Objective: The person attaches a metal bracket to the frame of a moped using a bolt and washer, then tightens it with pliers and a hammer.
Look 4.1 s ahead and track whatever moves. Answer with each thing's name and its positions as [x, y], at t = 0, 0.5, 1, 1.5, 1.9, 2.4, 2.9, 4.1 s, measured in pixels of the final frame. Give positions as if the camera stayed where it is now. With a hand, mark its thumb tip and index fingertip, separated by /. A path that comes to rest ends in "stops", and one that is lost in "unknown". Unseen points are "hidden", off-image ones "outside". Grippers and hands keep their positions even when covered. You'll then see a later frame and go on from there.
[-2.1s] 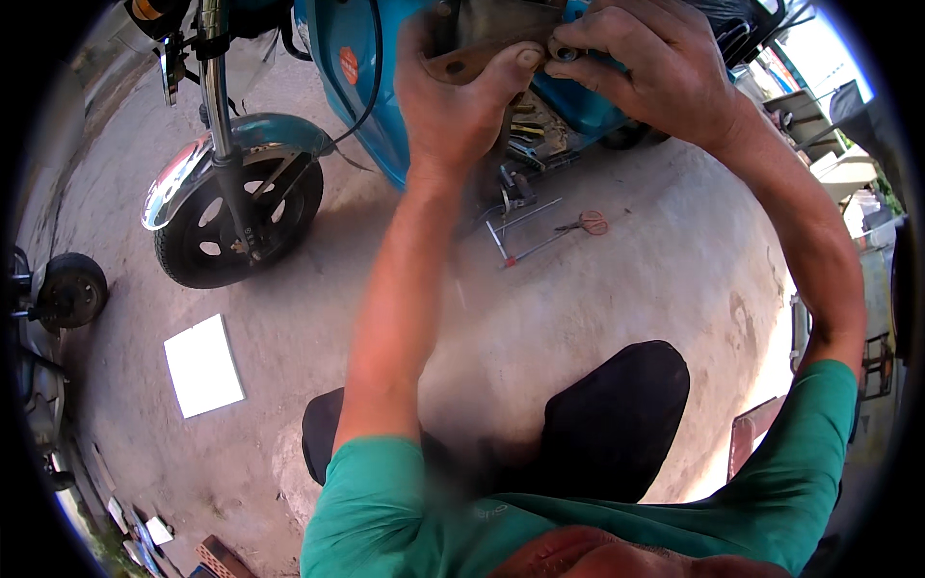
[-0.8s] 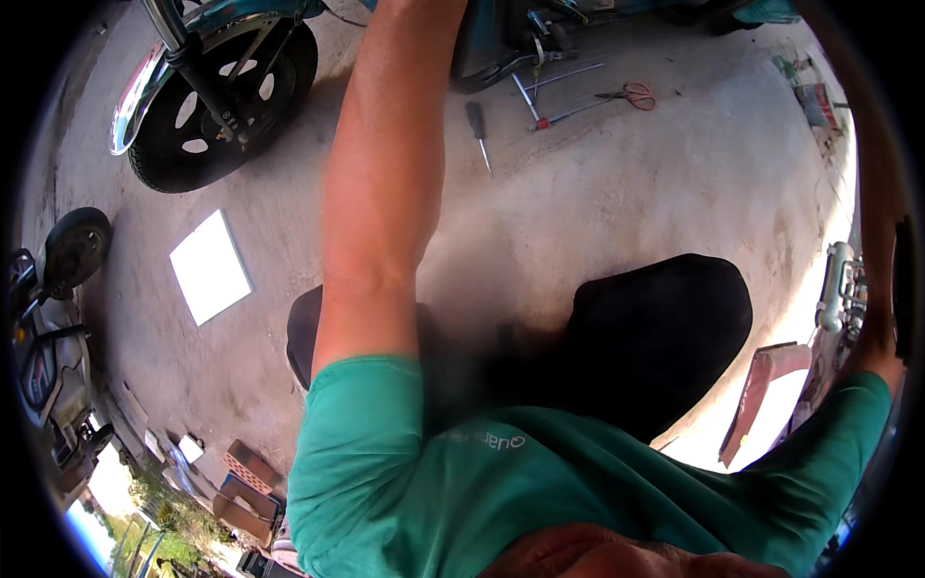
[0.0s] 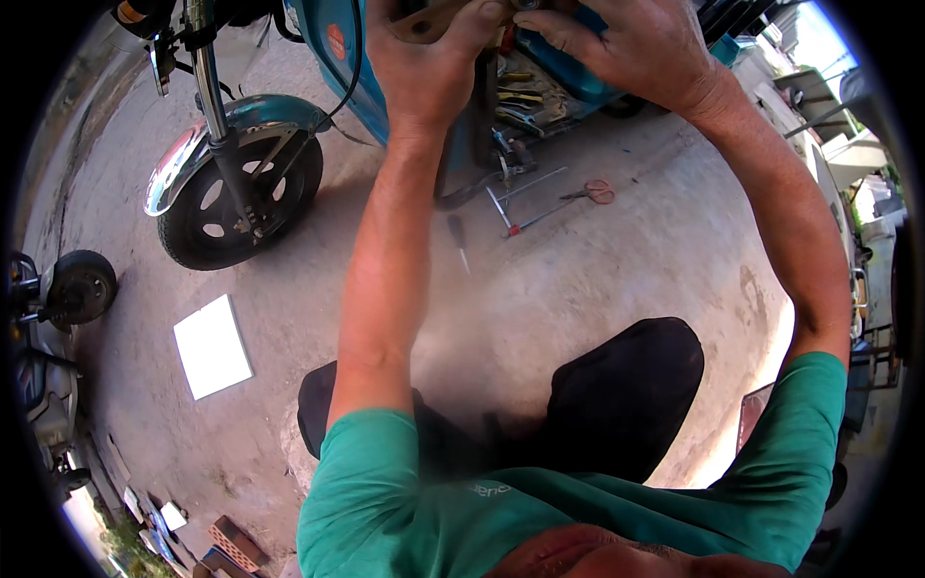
rusty metal bracket: [438, 19] [436, 17] [443, 16] [443, 16] [453, 12] [462, 10] [446, 5] [442, 6]
bolt with washer: [526, 4] [528, 1] [529, 1] [528, 2] [528, 2] [522, 4] [486, 13] [494, 9]
left hand: outside outside outside outside [496, 1]/outside [494, 9]/outside [473, 11]/outside [479, 19]/outside
right hand: [529, 9]/outside outside [508, 6]/outside [524, 13]/outside [529, 9]/outside outside [460, 56]/outside [451, 47]/outside

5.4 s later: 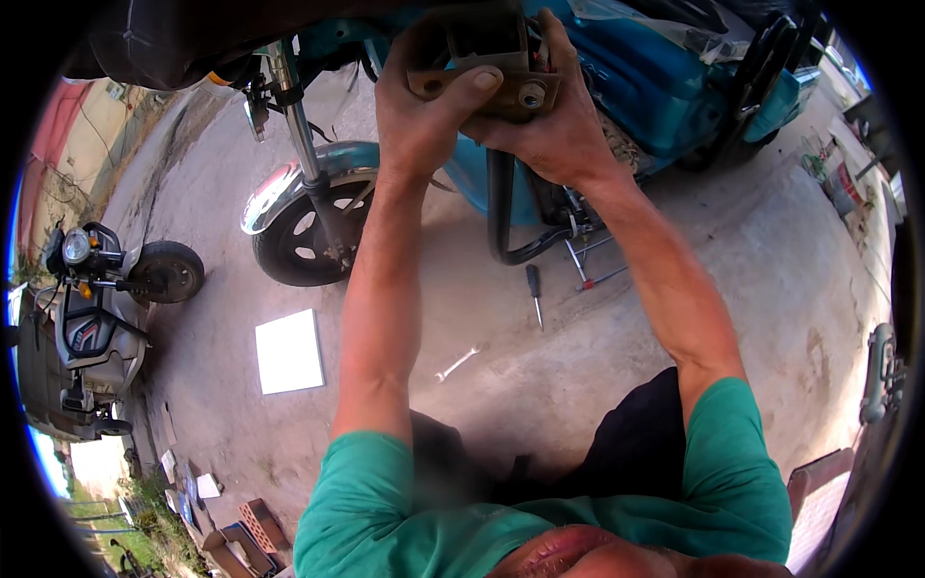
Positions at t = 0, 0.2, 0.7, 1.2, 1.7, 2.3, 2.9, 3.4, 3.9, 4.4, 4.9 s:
rusty metal bracket: [494, 91] [497, 88] [495, 84] [503, 78] [497, 86] [493, 87] [495, 90] [494, 92] [476, 93] [446, 93] [442, 92]
bolt with washer: [532, 95] [531, 97] [534, 97] [546, 95] [539, 98] [536, 102] [542, 104] [542, 107] [521, 101] [488, 107] [481, 105]
left hand: [490, 78]/[435, 17] [478, 81]/[429, 20] [498, 80]/[447, 17] [472, 56]/[448, 29] [405, 45]/[440, 28] [388, 12]/[428, 23] [386, 32]/[426, 37] [386, 30]/[423, 29] [400, 57]/[407, 35] [328, 51]/[374, 24] [329, 54]/[375, 26]
right hand: [463, 126]/[514, 5] [466, 125]/[537, 11] [473, 125]/[526, 8] [482, 123]/[527, 13] [475, 129]/[519, 11] [473, 129]/[523, 12] [473, 117]/[540, 8] [481, 127]/[546, 5] [468, 127]/outside [447, 125]/[540, 16] [439, 119]/[526, 21]

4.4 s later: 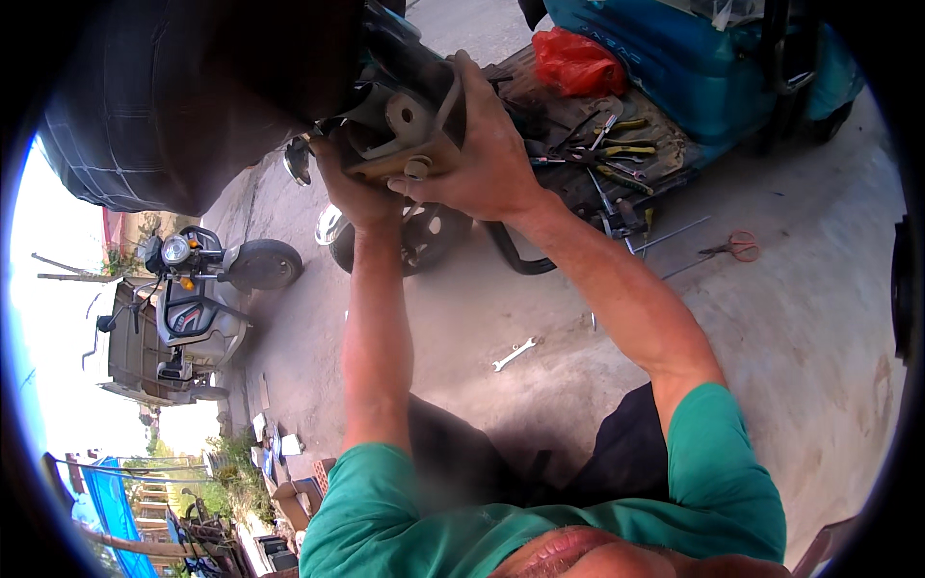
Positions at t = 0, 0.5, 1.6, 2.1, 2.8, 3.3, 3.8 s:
rusty metal bracket: [405, 150] [403, 149] [433, 147] [417, 157] stops
pliers with yellow and green handles: [622, 149] [622, 149] [605, 156] [611, 162] [616, 141] [499, 109] [571, 102]
left hand: [308, 140]/[343, 98] [308, 144]/[345, 100] [323, 140]/[350, 99] [313, 147]/[348, 111] [320, 147]/[355, 111] [331, 146]/[352, 112] [317, 146]/[349, 105]
right hand: [404, 182]/[465, 51] [399, 177]/[457, 59] [618, 175]/[617, 140] [629, 183]/[637, 156] [651, 144]/[616, 147] [540, 129]/[521, 147] [599, 125]/[547, 134]

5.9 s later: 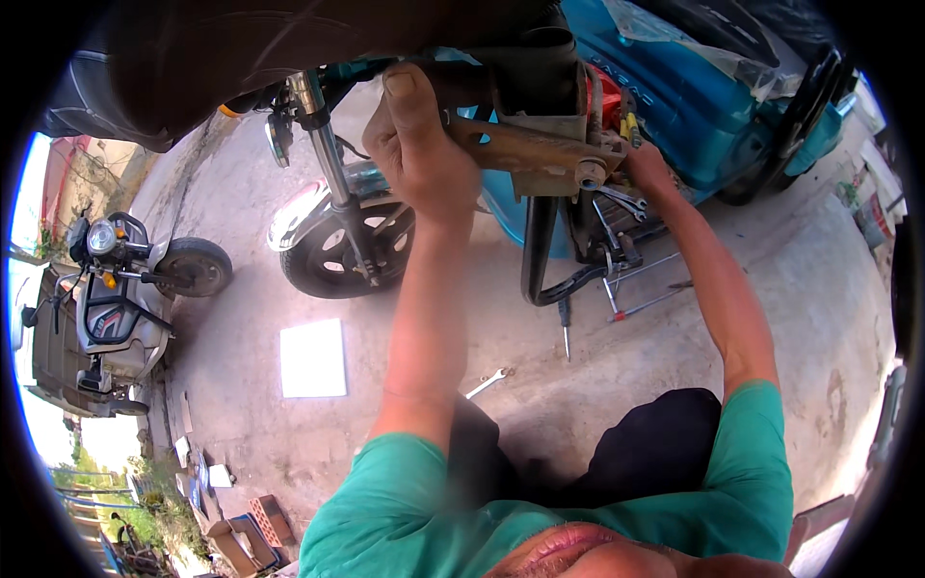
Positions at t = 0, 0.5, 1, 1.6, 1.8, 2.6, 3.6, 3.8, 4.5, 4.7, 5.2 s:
rusty metal bracket: [538, 149] [539, 150] [549, 150] [540, 133] [541, 128] hidden [538, 152] [530, 153] [540, 173] [536, 171] [526, 168]
pliers with yellow and green handles: [630, 130] hidden hidden hidden hidden hidden hidden hidden hidden hidden [606, 152]
left hand: [394, 82]/[425, 70] [418, 75]/[464, 94] [418, 71]/[466, 94] [434, 74]/[477, 90] [434, 73]/[482, 74] [476, 103]/[492, 75] [461, 93]/[472, 71] [430, 68]/[465, 58] [421, 62]/[475, 61] [425, 61]/[462, 55] [396, 55]/[458, 43]
right hand: [615, 142]/[619, 160] [593, 164]/[597, 164] [620, 88]/[569, 43] [527, 162]/[541, 57] [532, 160]/[545, 56] [527, 191]/[569, 66] [527, 175]/[555, 37] [514, 170]/[553, 37] [530, 220]/[606, 66] [510, 209]/[595, 75] [507, 203]/[569, 77]

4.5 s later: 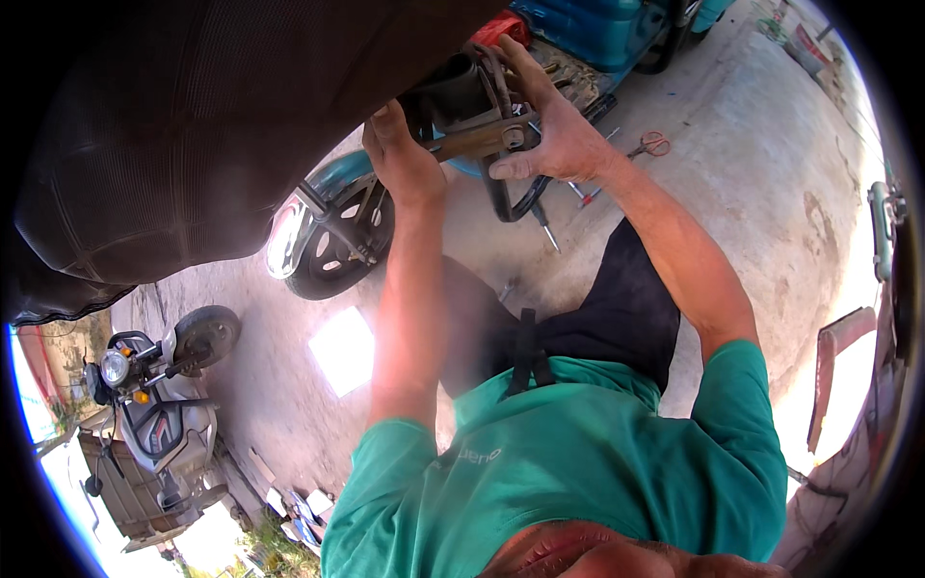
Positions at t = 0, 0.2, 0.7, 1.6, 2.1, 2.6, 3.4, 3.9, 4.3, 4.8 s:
bolt with washer: [513, 137] [512, 138] [498, 140] [510, 138] [506, 140] [500, 141] [489, 142] [487, 141] [478, 145] [453, 150]
left hand: [361, 100]/[391, 69] [364, 99]/[378, 69] [340, 103]/[372, 62] [355, 105]/[368, 65] [356, 109]/[346, 84] [377, 93]/[397, 65] [345, 119]/[375, 84] [341, 152]/[384, 116] [382, 215]/[422, 189] [581, 201]/[575, 202]
right hand: [483, 174]/[494, 35] [466, 170]/[488, 42] [461, 165]/[467, 50] [467, 169]/[487, 24] [463, 167]/[488, 40] [459, 146]/[461, 46] [458, 166]/[475, 38] [459, 165]/[479, 37] [473, 168]/[486, 49] [468, 178]/[475, 60]

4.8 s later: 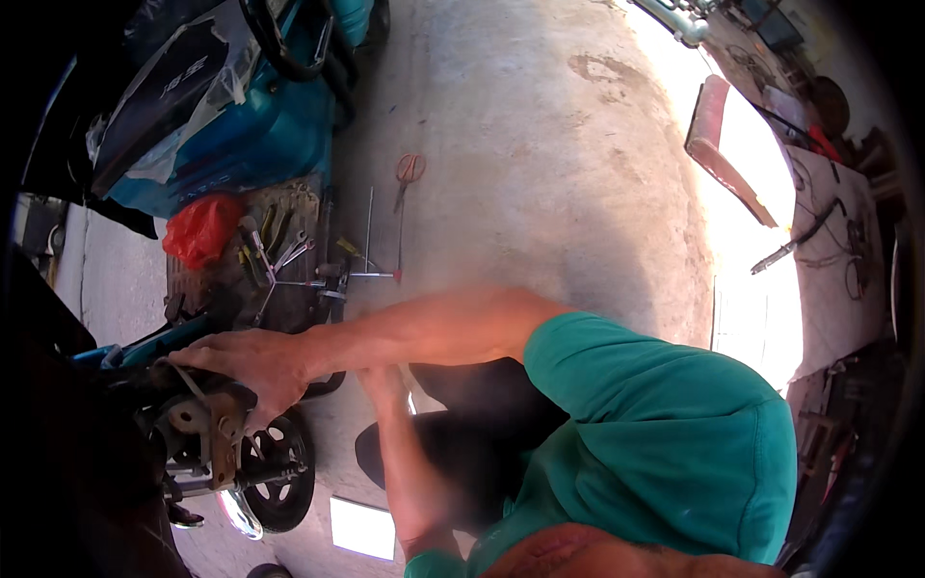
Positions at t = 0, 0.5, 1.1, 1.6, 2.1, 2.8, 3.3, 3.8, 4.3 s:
long-handled hammer: hidden hidden hidden hidden hidden [765, 441] [765, 441] [764, 449] [798, 414]
left hand: [360, 330]/[365, 324] [432, 367]/[442, 369] [487, 469]/[483, 474] [406, 485]/[397, 501] [645, 474]/[619, 475] [751, 413]/[742, 410] [759, 426]/[758, 416] [752, 443]/[750, 438] [780, 437]/[774, 431]
right hand: [259, 431]/[179, 352] [302, 421]/[265, 356] [648, 521]/[650, 514] outside [647, 573]/[633, 569] [795, 495]/[788, 488] [790, 472]/[780, 466] [792, 479]/[782, 476] [768, 496]/[761, 496]

